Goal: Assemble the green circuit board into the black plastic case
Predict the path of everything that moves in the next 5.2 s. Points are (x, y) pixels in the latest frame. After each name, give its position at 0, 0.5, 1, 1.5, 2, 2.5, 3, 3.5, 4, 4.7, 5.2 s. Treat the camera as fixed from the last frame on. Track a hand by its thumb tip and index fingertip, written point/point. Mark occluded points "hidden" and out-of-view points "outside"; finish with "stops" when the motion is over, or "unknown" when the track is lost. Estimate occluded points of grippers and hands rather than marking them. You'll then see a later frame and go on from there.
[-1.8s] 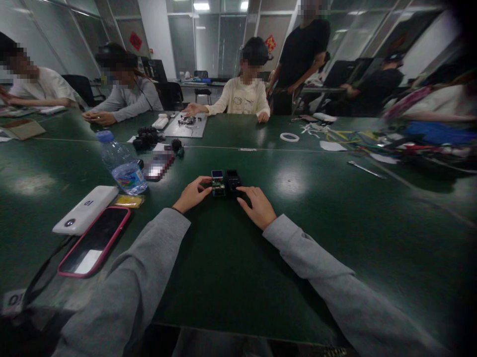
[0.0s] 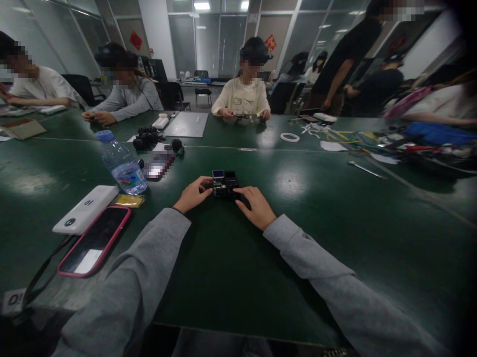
black plastic case: (231, 182) (231, 183) (236, 184) (239, 181) (241, 182) (243, 182) (244, 183) (241, 183) stops
right hand: (238, 201)/(234, 191) (238, 201)/(234, 191) (241, 198)/(241, 191) (244, 196)/(243, 192) (244, 196)/(244, 190) (246, 194)/(245, 189) (243, 195)/(246, 192) (244, 195)/(245, 190) (242, 194)/(247, 192) (248, 189)/(254, 185) (252, 187)/(254, 186)

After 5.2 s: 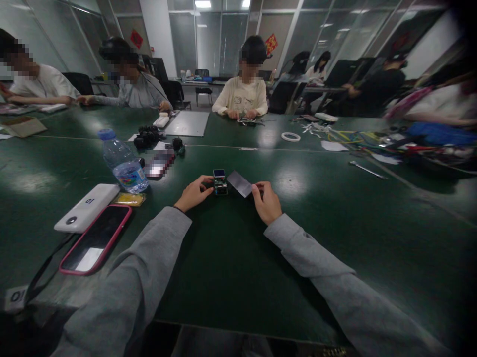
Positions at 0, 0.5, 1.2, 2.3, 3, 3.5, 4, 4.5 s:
green circuit board with small screen: (220, 182) (220, 182) (220, 182) (220, 182) (220, 182) (220, 183) (230, 184) (234, 187)
black plastic case: (241, 184) (244, 185) (240, 184) hidden outside stops

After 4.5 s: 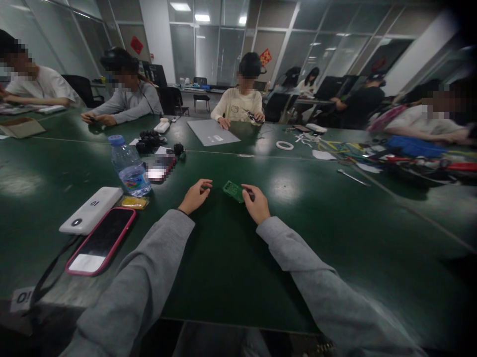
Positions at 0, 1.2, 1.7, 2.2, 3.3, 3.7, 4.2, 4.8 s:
green circuit board with small screen: (234, 191) hidden hidden (360, 198) (217, 197) (223, 193) (223, 190) hidden
black plastic case: (462, 273) (462, 273) (381, 219) (354, 201) (221, 196) stops
left hand: (209, 191)/(212, 182) (210, 192)/(213, 184) (210, 192)/(213, 185) (211, 191)/(213, 185) (212, 184)/(215, 185) (215, 188)/(215, 184) (218, 197)/(216, 184) (218, 193)/(215, 186)

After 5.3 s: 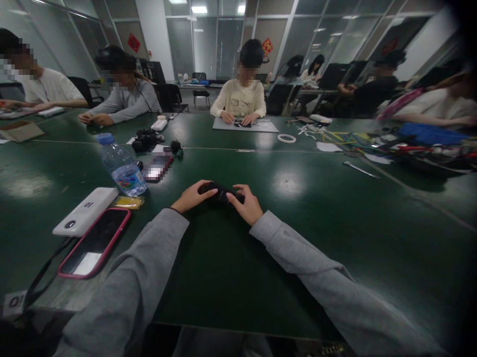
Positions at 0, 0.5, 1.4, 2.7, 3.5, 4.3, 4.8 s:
black plastic case: (221, 192) (228, 188) (232, 188) (245, 183) stops
right hand: (228, 196)/(233, 187) (234, 190)/(236, 189) (229, 198)/(235, 180) (243, 192)/(252, 176) (231, 196)/(235, 180) (229, 202)/(229, 183) (230, 199)/(231, 185)

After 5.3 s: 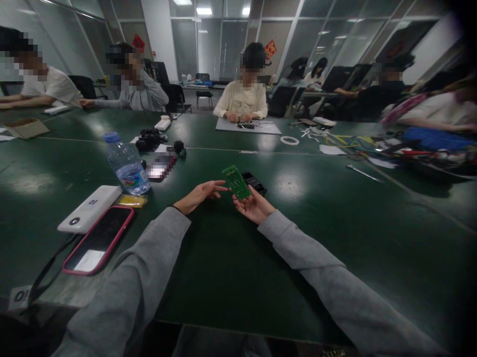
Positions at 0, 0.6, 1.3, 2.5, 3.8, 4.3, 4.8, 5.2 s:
green circuit board with small screen: (236, 183) (228, 185) (234, 193) (207, 182) (208, 182) (207, 181) (208, 182) (212, 179)
left hand: (215, 182)/(224, 182) (228, 197)/(229, 187) (225, 195)/(231, 187) (201, 176)/(213, 178) (201, 175)/(212, 178) (201, 175)/(213, 177) (201, 175)/(213, 177) (208, 176)/(217, 178)
right hand: (248, 183)/(234, 192) (233, 197)/(235, 190) (241, 198)/(240, 181) (253, 185)/(252, 186) unknown

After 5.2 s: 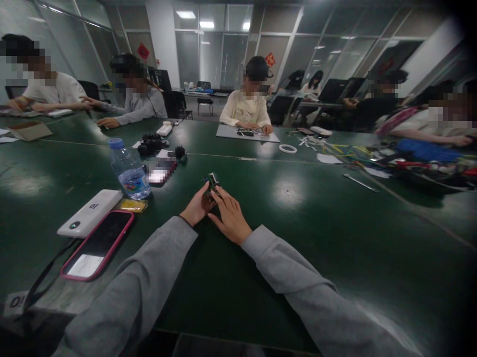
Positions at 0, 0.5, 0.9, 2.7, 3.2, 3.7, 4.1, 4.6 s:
green circuit board with small screen: (212, 185) (236, 188) (267, 203) hidden hidden hidden hidden hidden
black plastic case: hidden hidden hidden (317, 189) (228, 196) stops
left hand: (209, 182)/(218, 185) (221, 191)/(229, 185) (221, 190)/(229, 187) (220, 190)/(227, 187) (229, 197)/(229, 191) (227, 198)/(226, 190) stops
right hand: (210, 214)/(210, 192) (229, 199)/(241, 186) (264, 206)/(267, 201) (324, 184)/(322, 189) (239, 194)/(231, 197) (232, 202)/(230, 195) stops

